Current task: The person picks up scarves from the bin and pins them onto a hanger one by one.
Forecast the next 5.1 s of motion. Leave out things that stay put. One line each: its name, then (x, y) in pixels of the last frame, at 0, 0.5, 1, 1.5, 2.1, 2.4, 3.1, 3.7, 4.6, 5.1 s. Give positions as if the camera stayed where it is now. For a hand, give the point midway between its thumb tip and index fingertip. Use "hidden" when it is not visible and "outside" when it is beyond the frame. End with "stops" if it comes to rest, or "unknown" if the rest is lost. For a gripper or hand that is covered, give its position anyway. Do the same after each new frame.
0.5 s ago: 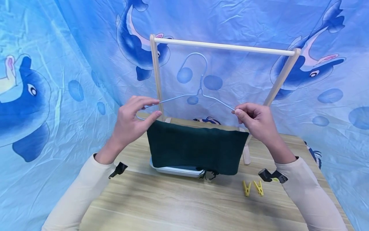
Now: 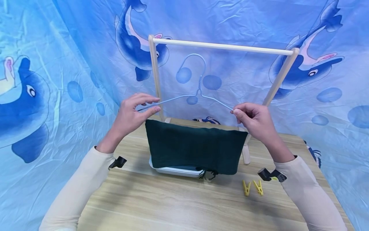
dark green scarf: (196, 148) (197, 146) (196, 146) (194, 146) (191, 142) stops
yellow clothespin: (259, 187) (259, 187) (259, 187) (259, 187) (259, 187) (259, 187) (259, 187) (259, 185) (259, 182) (257, 167)
left hand: (155, 105) (154, 106) (152, 106) (151, 104) (148, 103) stops
right hand: (232, 112) (234, 110) (231, 108) (236, 110) (259, 122) (264, 135) (255, 170) (253, 182) (254, 181) (255, 164)

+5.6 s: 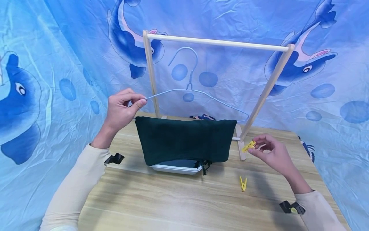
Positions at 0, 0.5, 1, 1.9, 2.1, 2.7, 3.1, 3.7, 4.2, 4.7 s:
yellow clothespin: (249, 146) (236, 132) (212, 118) (163, 110) (156, 111) (146, 113) (144, 116) (144, 113) stops
right hand: (249, 147) (235, 133) (211, 119) (159, 108) (151, 107) (141, 107) (139, 110) (139, 110) (151, 108) (181, 113)

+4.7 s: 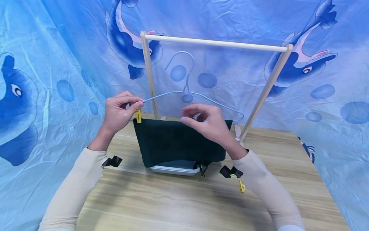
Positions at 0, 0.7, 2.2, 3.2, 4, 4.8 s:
yellow clothespin: (242, 187) (242, 187) (242, 187) (242, 186) (246, 178) (250, 148)
right hand: (179, 116) (224, 130) (239, 178) (237, 182) (244, 173) (253, 145)

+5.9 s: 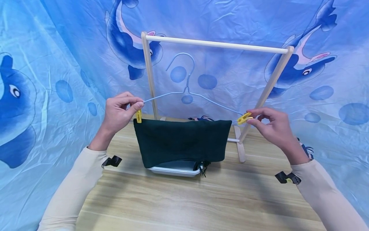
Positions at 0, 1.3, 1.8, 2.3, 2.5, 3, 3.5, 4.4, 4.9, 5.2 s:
light blue wire hanger: (186, 93) (186, 94) (186, 94) (187, 94) (187, 94) (187, 95) (187, 95) (196, 84) (209, 82) (221, 80)
dark green scarf: (182, 141) (181, 143) (182, 143) (182, 143) (182, 142) (183, 143) (184, 143) (188, 140) (201, 140) (210, 140)
yellow clothespin: (139, 116) (138, 118) (138, 118) (139, 118) (139, 117) (140, 118) (141, 118) (144, 108) (155, 108) (166, 104)
yellow clothespin: (244, 118) (230, 121) (230, 120) (231, 120) (231, 120) (231, 121) (232, 123) (240, 118) (255, 119) (267, 122)
left hand: (138, 103) (136, 105) (137, 105) (138, 104) (138, 104) (138, 105) (140, 106) (136, 92) (136, 83) (143, 82)
right hand: (246, 117) (230, 120) (233, 118) (229, 101) (222, 99) (212, 101) (212, 105) (221, 96) (236, 95) (247, 95)

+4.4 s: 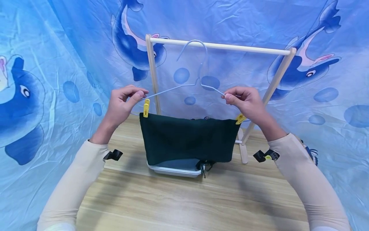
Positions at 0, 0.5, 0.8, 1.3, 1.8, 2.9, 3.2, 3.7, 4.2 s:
light blue wire hanger: (198, 85) (211, 83) (222, 81) (238, 74) (246, 63) (242, 67) (239, 73) (236, 78) (235, 79)
dark green scarf: (190, 140) (202, 140) (211, 140) (225, 132) (230, 126) (230, 117) (228, 121) (225, 124) (223, 121)
yellow clothespin: (146, 108) (158, 108) (168, 104) (184, 93) (192, 82) (202, 78) (201, 83) (199, 86) (200, 83)
yellow clothespin: (240, 119) (256, 120) (268, 122) (283, 119) (289, 114) (277, 113) (272, 117) (266, 122) (262, 122)
left hand: (140, 92) (140, 83) (146, 83) (154, 86) (154, 87) stops
right hand: (223, 96) (237, 96) (248, 96) (264, 90) (271, 80) (262, 81) (258, 87) (254, 93) (250, 94)

